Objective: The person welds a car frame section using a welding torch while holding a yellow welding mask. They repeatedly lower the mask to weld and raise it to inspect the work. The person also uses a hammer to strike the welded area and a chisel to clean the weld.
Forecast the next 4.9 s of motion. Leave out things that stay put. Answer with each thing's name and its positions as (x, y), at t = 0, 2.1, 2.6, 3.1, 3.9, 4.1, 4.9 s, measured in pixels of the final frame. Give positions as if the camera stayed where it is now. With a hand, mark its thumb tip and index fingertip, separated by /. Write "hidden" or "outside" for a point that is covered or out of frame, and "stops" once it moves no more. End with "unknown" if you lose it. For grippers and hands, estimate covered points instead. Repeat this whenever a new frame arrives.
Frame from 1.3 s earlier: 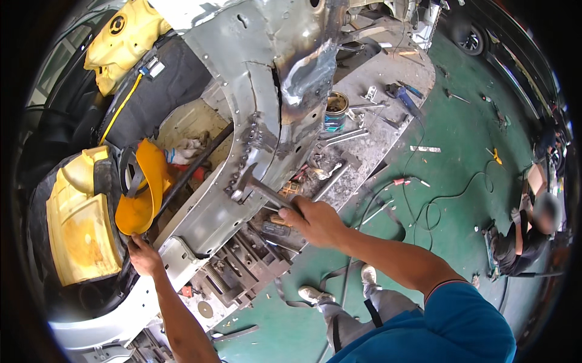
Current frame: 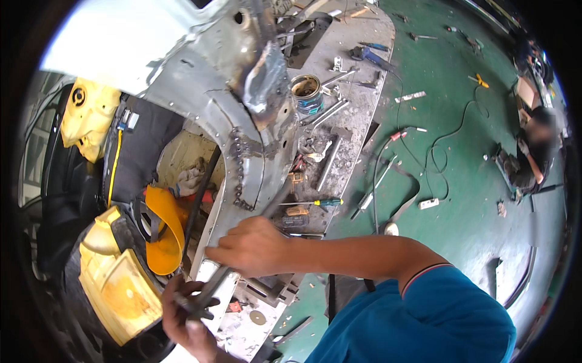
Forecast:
hammer with long steel handle: (227, 268) hidden hidden hidden (198, 244) (203, 239) (210, 231)
welding torch with red and black handle: (402, 133) (402, 133) (402, 132) (412, 145) (505, 181) (506, 192) (467, 181)
right hand: (234, 261)/(225, 253) (385, 179)/(385, 181) (375, 158)/(377, 160) (413, 156)/(407, 159) (484, 205)/(484, 194) (483, 222)/(488, 209) (456, 228)/(460, 220)

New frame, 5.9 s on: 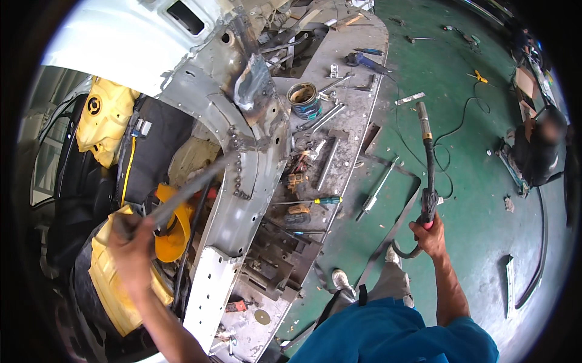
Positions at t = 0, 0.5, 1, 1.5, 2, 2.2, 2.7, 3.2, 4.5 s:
hammer with long steel handle: (177, 199) (193, 193) (203, 194) (205, 200) (201, 200) (204, 203) (209, 200) (206, 194) (198, 195)
welding torch with red and black handle: (430, 183) (413, 179) (417, 181) (393, 190) (390, 210) (386, 212) (384, 210) (356, 192) (333, 189)
left hand: (159, 211)/(149, 220) (169, 202)/(160, 209) (182, 207)/(172, 203) (186, 222)/(176, 212) (176, 229)/(174, 219) (179, 236)/(179, 227) (179, 232)/(182, 223) (177, 225)/(178, 215) (185, 218)/(181, 209)
right hand: (412, 225)/(419, 215) (398, 225)/(405, 215) (399, 231)/(402, 228) (383, 239)/(390, 232) (371, 258)/(379, 251) (369, 259)/(377, 252) (367, 259)/(376, 251) (352, 242)/(360, 229) (357, 222)/(355, 200)

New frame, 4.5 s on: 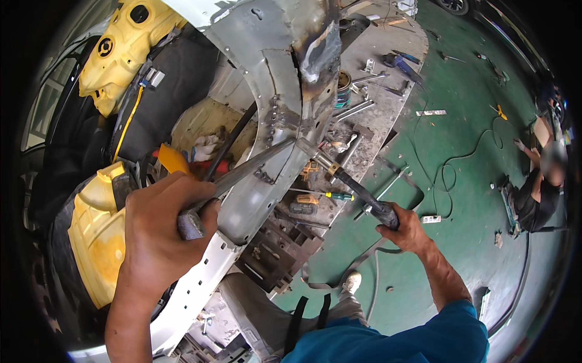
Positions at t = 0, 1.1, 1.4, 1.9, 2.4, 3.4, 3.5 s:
hammer with long steel handle: (233, 178) (238, 175) (239, 173) (246, 175) stops
left hand: (208, 206)/(206, 193) (215, 208)/(213, 195) (217, 205)/(214, 191) (218, 211)/(218, 201) (216, 206)/(216, 196) stops

